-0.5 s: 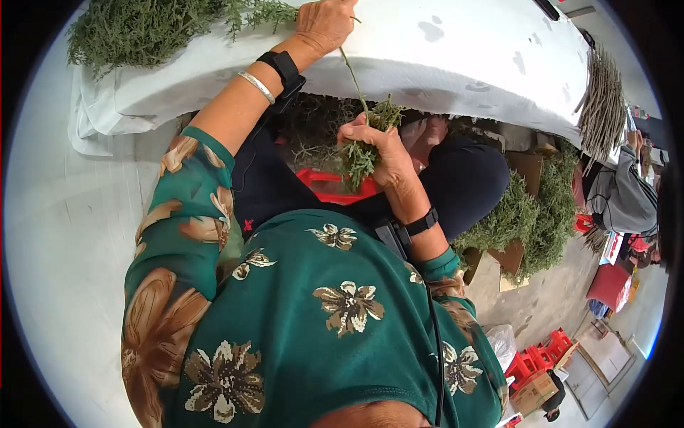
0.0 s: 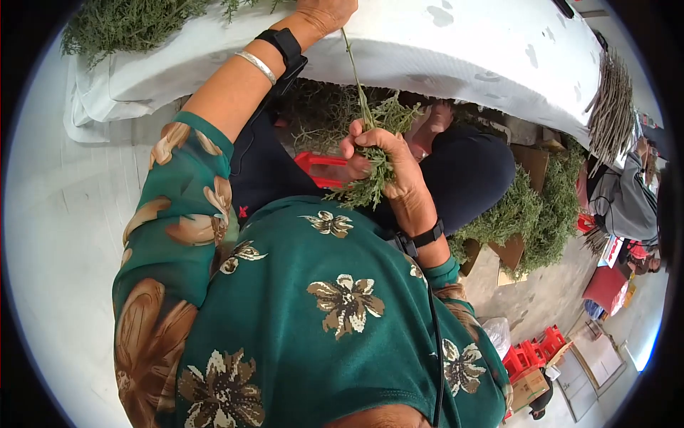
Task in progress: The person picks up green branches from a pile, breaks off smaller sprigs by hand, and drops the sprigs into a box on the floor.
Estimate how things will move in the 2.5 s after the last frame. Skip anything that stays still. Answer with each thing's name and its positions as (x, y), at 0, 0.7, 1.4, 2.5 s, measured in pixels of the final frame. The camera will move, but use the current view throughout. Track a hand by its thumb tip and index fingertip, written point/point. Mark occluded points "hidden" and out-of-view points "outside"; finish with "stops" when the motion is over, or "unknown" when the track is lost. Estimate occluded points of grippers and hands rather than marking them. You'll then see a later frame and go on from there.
bunch of green sprigs: (376, 158) (387, 163) (469, 206) (447, 256)
thin green branch stem: (352, 58) (353, 57) (354, 38) (325, 58)
left hand: outside outside outside (302, 25)/(317, 10)
right hand: (363, 140)/(356, 134) (372, 145)/(368, 158) (469, 181)/(457, 183) (458, 262)/(471, 280)

